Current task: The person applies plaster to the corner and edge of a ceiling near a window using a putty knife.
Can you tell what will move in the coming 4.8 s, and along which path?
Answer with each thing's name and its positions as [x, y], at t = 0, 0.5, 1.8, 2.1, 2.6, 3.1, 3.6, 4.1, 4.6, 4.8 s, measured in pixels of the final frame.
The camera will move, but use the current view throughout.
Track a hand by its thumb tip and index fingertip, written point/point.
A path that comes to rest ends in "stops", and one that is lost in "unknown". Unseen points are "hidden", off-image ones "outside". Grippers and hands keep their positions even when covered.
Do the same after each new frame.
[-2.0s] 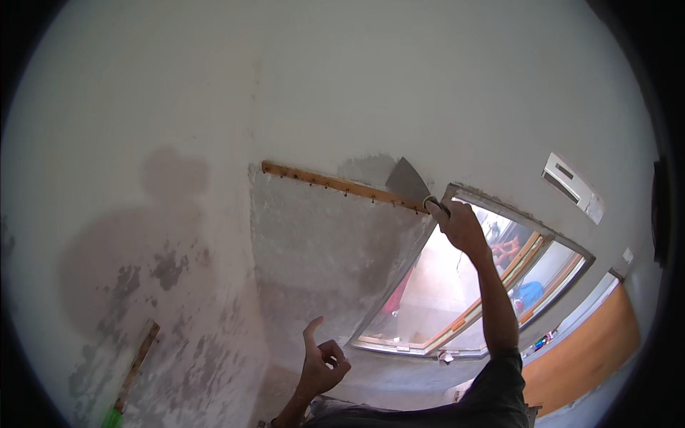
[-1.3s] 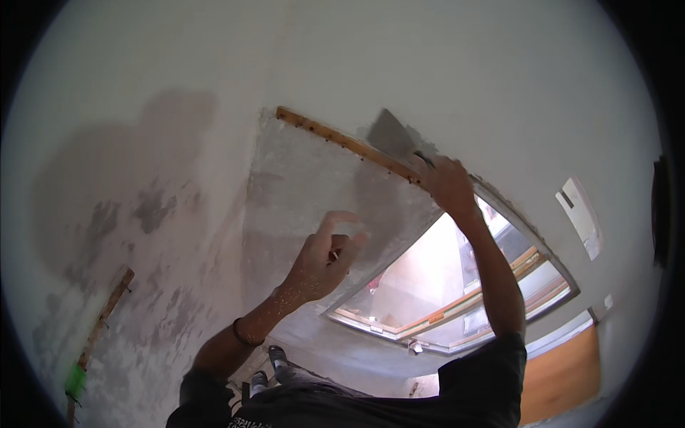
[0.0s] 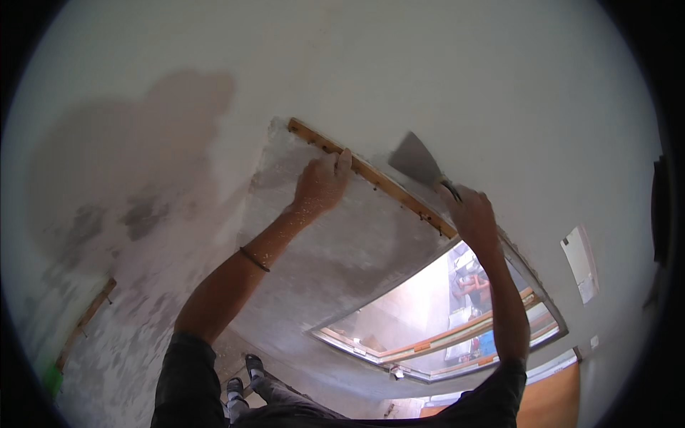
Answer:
putty knife with black and yellow handle: [428, 171] [400, 157] [397, 164] [444, 158] [414, 174] [385, 151] [412, 174] [384, 151] [409, 173] [369, 142]
left hand: [347, 154]/[339, 175] [342, 159]/[332, 173] [334, 177]/[323, 171] [309, 174]/[309, 162] [306, 178]/[310, 162] [313, 183]/[309, 173] [310, 191]/[296, 174] [307, 194]/[291, 178] [302, 190]/[291, 172] [297, 191]/[284, 172]
right hand: [437, 193]/[443, 189] [425, 189]/[427, 186] [413, 174]/[423, 178] [459, 179]/[464, 187] [426, 193]/[433, 205] [412, 189]/[407, 177] [412, 191]/[426, 192] [399, 177]/[411, 184] [424, 198]/[420, 184] [400, 177]/[400, 161]

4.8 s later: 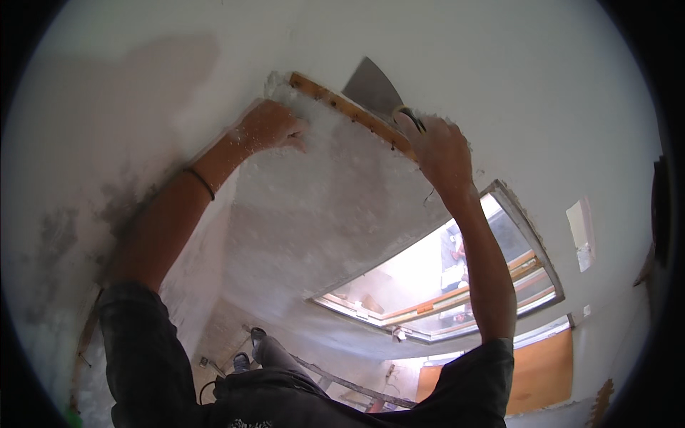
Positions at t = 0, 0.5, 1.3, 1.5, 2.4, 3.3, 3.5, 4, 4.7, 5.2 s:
putty knife with black and yellow handle: [387, 101] [402, 98] [361, 84] [367, 82] [418, 288] [421, 274] [469, 199] [409, 109] [375, 94] [400, 108]
left hand: [304, 154]/[289, 133] [303, 151]/[285, 133] [294, 134]/[279, 120] [301, 129]/[288, 114] [364, 241]/[388, 208] [325, 248]/[325, 222] [304, 180]/[284, 163] [313, 155]/[289, 141] [311, 151]/[291, 140] [310, 148]/[292, 136]
right hand: [421, 139]/[420, 123] [411, 125]/[427, 128] [377, 104]/[395, 114] [384, 97]/[401, 101] [420, 303]/[398, 314] [420, 299]/[415, 296] [473, 232]/[480, 223] [417, 136]/[415, 103] [399, 122]/[393, 93] [416, 133]/[411, 103]

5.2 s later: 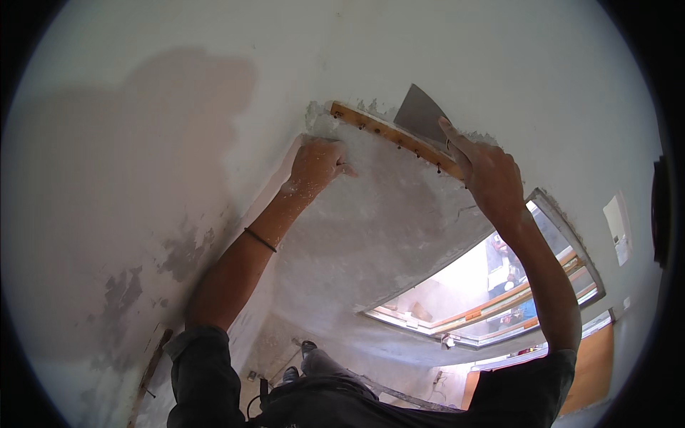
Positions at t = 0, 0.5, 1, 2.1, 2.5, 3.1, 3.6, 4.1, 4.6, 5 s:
putty knife with black and yellow handle: [437, 126] [386, 105] [405, 109] [379, 97] [380, 100] [378, 89] [391, 90] [377, 97] [377, 90] [368, 92]
left hand: [354, 171]/[335, 161] [354, 175]/[335, 166] [349, 165]/[328, 158] [345, 169]/[325, 160] [344, 168]/[323, 160] [343, 169]/[321, 162] [347, 167]/[326, 161] [345, 165]/[324, 159] [345, 167]/[323, 161] [340, 167]/[319, 160]
right hand: [454, 150]/[446, 120] [417, 132]/[404, 97] [431, 129]/[411, 101] [410, 116]/[389, 90] [396, 107]/[387, 88] [396, 97]/[388, 77] [411, 106]/[405, 90] [395, 106]/[380, 83] [393, 103]/[378, 82] [385, 105]/[370, 81]

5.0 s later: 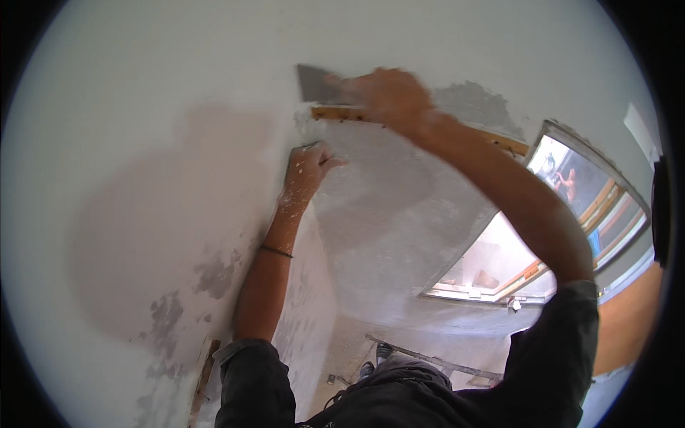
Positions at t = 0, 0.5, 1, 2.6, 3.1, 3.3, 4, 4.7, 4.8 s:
putty knife with black and yellow handle: [333, 88] [539, 99] [472, 285] [502, 169] [497, 169] [492, 169] [499, 164] [496, 167] [502, 164]
left hand: [345, 162]/[325, 161] [340, 162]/[322, 163] [307, 172]/[298, 169] [500, 216]/[495, 226] [490, 238]/[484, 203] [483, 240]/[477, 202] [500, 227]/[486, 200] [497, 234]/[473, 201] [497, 236]/[494, 196]
right hand: [352, 93]/[331, 76] [551, 129]/[552, 100] [466, 298]/[474, 286] [505, 190]/[483, 194] [509, 183]/[491, 201] [509, 186]/[491, 203] [510, 180]/[495, 194] [505, 180]/[487, 195] [505, 181]/[487, 196]

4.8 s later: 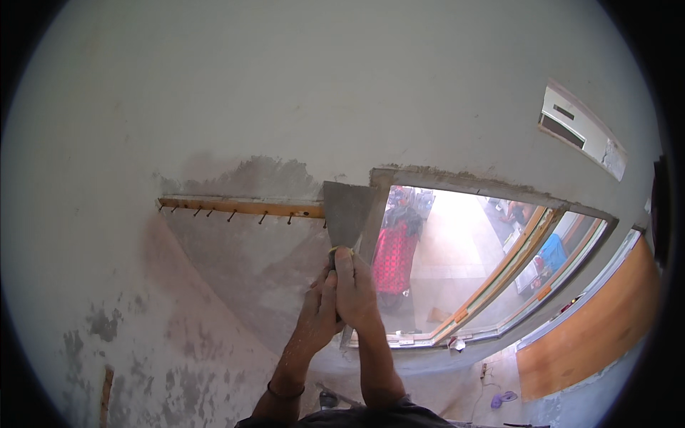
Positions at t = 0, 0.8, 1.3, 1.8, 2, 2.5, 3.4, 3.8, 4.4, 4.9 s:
putty knife with black and yellow handle: [345, 229] [351, 236] [357, 230] [348, 225] [366, 223] [352, 227] [352, 231] [350, 228] [350, 228] [359, 224]
left hand: [350, 306]/[332, 267] [358, 305]/[339, 271] [363, 302]/[347, 266] [335, 268]/[344, 266] [369, 272]/[364, 249] [342, 273]/[346, 264] [344, 278]/[339, 258] [343, 277]/[342, 271] [344, 280]/[343, 256] [379, 294]/[359, 254]
right hand: [342, 250]/[326, 267] [351, 254]/[337, 273] [356, 246]/[342, 266] [345, 242]/[327, 260] [370, 237]/[358, 257] [348, 246]/[336, 264] [350, 246]/[338, 265] [348, 245]/[333, 265] [352, 241]/[339, 263] [360, 241]/[350, 263]

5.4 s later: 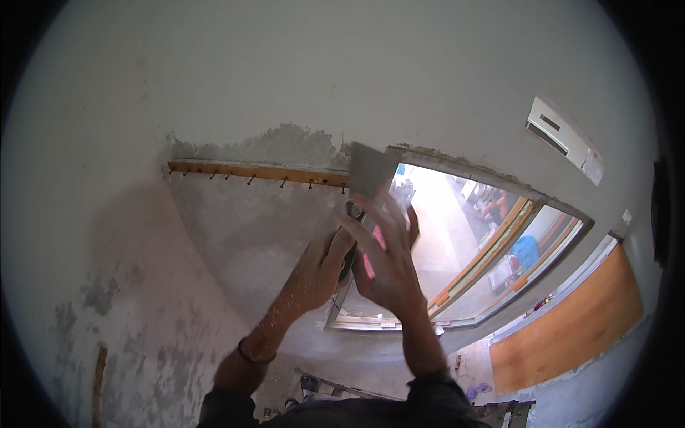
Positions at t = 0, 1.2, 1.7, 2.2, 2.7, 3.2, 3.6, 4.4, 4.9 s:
putty knife with black and yellow handle: [364, 188] [392, 112] [394, 92] [380, 111] [400, 83] [363, 133] [384, 113] [395, 92] [385, 116]
left hand: [356, 256]/[348, 249] [339, 54]/[315, 67] [343, 57]/[314, 74] [344, 59]/[313, 75] [343, 61]/[316, 76] [342, 59]/[313, 76] [337, 61]/[309, 77] stops
right hand: [376, 243]/[366, 205] [442, 46]/[411, 73] [446, 23]/[414, 58] [425, 38]/[399, 76] [450, 12]/[415, 48] [392, 55]/[376, 92] [434, 37]/[403, 74] [450, 23]/[413, 60] [436, 42]/[405, 86]

